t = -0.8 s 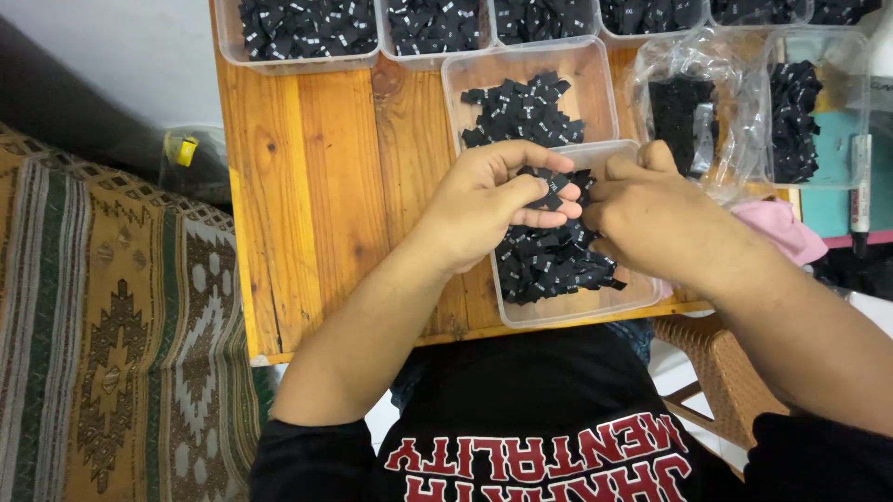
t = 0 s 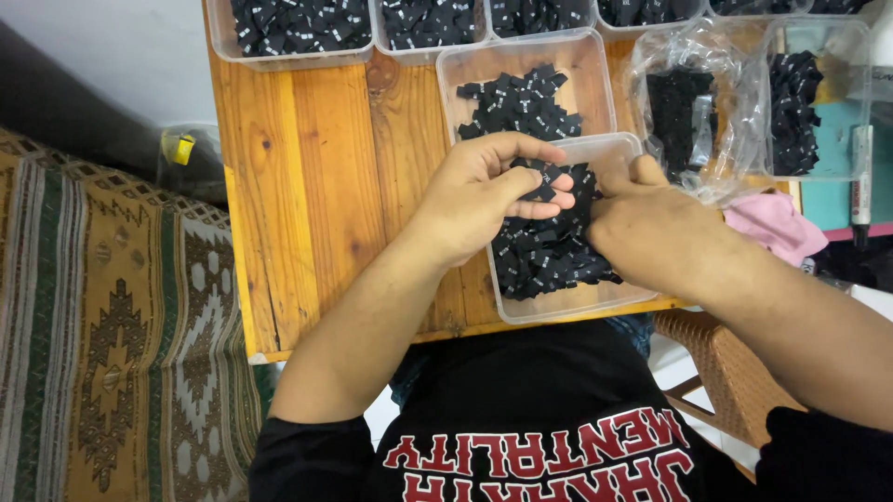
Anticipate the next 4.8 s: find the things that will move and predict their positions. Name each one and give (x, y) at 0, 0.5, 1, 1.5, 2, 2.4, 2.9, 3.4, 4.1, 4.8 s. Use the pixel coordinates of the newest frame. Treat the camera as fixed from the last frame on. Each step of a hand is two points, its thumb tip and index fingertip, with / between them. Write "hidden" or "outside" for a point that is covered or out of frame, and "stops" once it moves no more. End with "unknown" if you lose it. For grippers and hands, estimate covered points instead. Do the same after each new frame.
left hand: (540, 174)/(565, 161) (547, 185)/(572, 171) (569, 213)/(577, 172) (552, 186)/(575, 169) (550, 188)/(574, 166) (555, 189)/(578, 175) (567, 199)/(576, 175) (547, 184)/(573, 168) (546, 174)/(569, 157) (538, 163)/(573, 162)
right hand: (631, 240)/(632, 242) (578, 214)/(589, 207) (586, 203)/(571, 193) (629, 244)/(629, 242) (601, 240)/(611, 237) (598, 240)/(608, 242) (577, 207)/(581, 203) (595, 197)/(595, 190) (588, 272)/(601, 261) (601, 242)/(597, 234)

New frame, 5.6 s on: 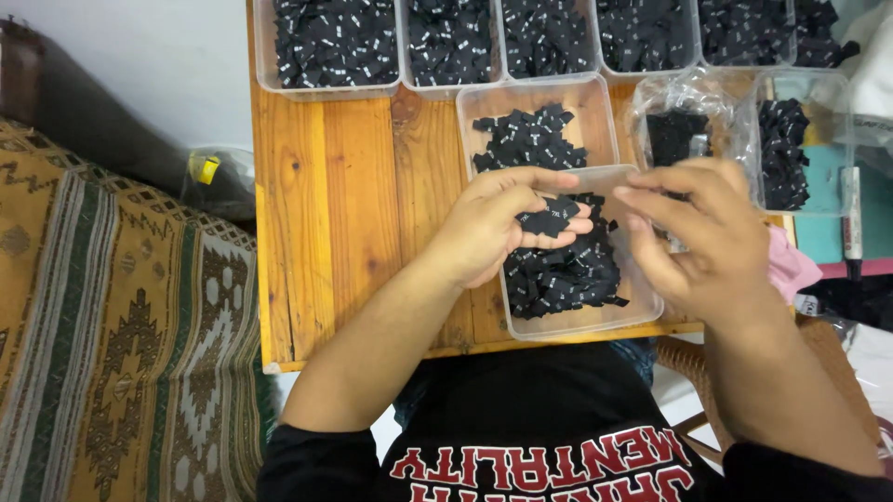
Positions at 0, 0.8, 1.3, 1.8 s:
bunch of small black fabric size labels: (548, 216) (522, 114) hidden hidden
left hand: (541, 203)/(578, 185) (516, 75)/(543, 81) (552, 82)/(557, 75) (538, 144)/(548, 113)
right hand: (633, 210)/(621, 196) (608, 325)/(616, 299) (591, 334)/(598, 307) (642, 300)/(645, 277)

